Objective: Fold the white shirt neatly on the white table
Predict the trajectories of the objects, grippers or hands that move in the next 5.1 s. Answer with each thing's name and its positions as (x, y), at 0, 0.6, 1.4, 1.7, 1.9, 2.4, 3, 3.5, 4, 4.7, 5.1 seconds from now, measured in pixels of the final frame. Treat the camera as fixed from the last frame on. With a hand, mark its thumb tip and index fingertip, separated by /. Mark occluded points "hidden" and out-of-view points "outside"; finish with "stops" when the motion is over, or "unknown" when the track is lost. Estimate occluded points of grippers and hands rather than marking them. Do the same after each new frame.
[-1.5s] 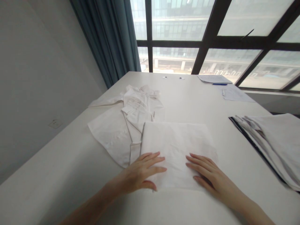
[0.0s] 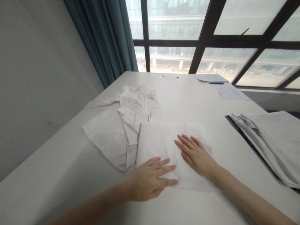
left hand: (163, 188)/(177, 184) (164, 155)/(169, 157) (162, 138)/(165, 127) unknown
right hand: (182, 152)/(175, 141) (179, 142)/(175, 131) (174, 133)/(171, 124) (174, 133)/(170, 125) (175, 134)/(171, 125) (188, 131)/(188, 123) (193, 130)/(193, 122) (194, 130)/(194, 122) (194, 130)/(194, 122) (194, 129)/(194, 123) (196, 128)/(197, 120)

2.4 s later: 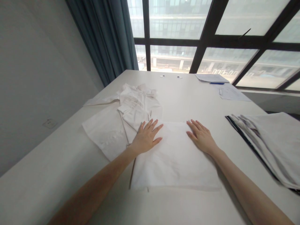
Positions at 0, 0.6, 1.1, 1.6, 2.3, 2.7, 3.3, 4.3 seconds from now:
left hand: (160, 137)/(162, 125) (152, 128)/(152, 121) (152, 128)/(151, 120) (151, 128)/(152, 121) (152, 128)/(152, 121) (151, 128)/(151, 121) (152, 126)/(153, 119) (147, 121)/(145, 116)
right hand: (188, 131)/(188, 122) (193, 129)/(193, 122) (194, 129)/(194, 122) (194, 129)/(194, 122) (194, 129)/(194, 122) (196, 128)/(197, 120) (198, 125)/(201, 119) (200, 124)/(199, 120)

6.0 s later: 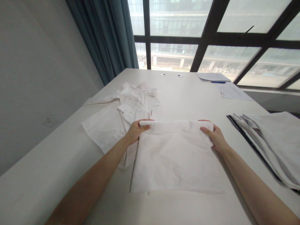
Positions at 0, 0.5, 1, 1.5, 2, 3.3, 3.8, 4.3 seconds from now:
folded white shirt: (177, 155) (177, 155) (177, 156) (181, 165) (180, 169) (176, 162) stops
left hand: (152, 127)/(152, 122) (152, 127)/(153, 121) (154, 128)/(154, 122) (164, 144)/(172, 137) (165, 142)/(162, 140) (152, 125)/(152, 123) (161, 135)/(161, 123) (158, 133)/(155, 121)
right hand: (200, 127)/(200, 123) (200, 128)/(200, 124) (199, 126)/(203, 116) (186, 138)/(182, 134) (183, 141)/(180, 138) (194, 130)/(188, 127) (175, 147)/(167, 137) (187, 145)/(183, 132)

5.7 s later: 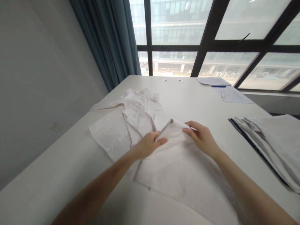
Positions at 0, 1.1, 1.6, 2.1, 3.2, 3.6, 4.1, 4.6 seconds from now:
folded white shirt: (185, 167) (199, 163) (202, 162) (202, 162) (202, 164) (201, 164) (199, 165) (200, 168)
left hand: (169, 139)/(166, 143) (163, 139)/(160, 145) (166, 137)/(164, 136) (165, 136)/(164, 132) (162, 140)/(156, 139) (161, 142)/(152, 141) (157, 145)/(155, 146) (154, 148)/(150, 148)
right hand: (184, 129)/(182, 131) (206, 116)/(203, 116) (219, 110)/(213, 114) (220, 109)/(213, 113) (215, 112)/(216, 115) (209, 118)/(209, 111) (203, 124)/(199, 117) (207, 123)/(208, 123)

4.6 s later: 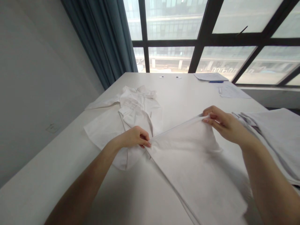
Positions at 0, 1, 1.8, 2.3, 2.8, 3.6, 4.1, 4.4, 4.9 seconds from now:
folded white shirt: (197, 164) (191, 163) (181, 165) (172, 153) (169, 151) (171, 151) (170, 151) stops
left hand: (151, 146)/(147, 146) (164, 141)/(155, 142) (159, 130)/(153, 136) (144, 125)/(142, 128) (145, 129)/(142, 130) (148, 167)/(159, 161) (147, 165)/(158, 163) (147, 164)/(155, 162) (143, 175)/(151, 172)
right hand: (204, 119)/(205, 119) (192, 125)/(189, 117) (187, 141)/(184, 138) (195, 126)/(189, 125) (183, 152)/(177, 140) (191, 185)/(188, 181) (197, 184)/(196, 187) (196, 195)/(193, 198) (199, 202)/(197, 202)

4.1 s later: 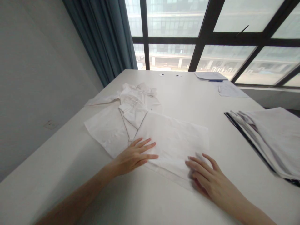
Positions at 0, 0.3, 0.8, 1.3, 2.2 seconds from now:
folded white shirt: (170, 147) (170, 149) (169, 148) (169, 150) (179, 167)
left hand: (147, 159)/(158, 158) (147, 158)/(155, 157) (143, 169)/(151, 166) (143, 177)/(154, 172) (161, 202)/(176, 181)
right hand: (195, 178)/(193, 180) (194, 187)/(191, 190) (197, 194)/(195, 194) (203, 131)/(203, 127) (201, 148)/(196, 144)

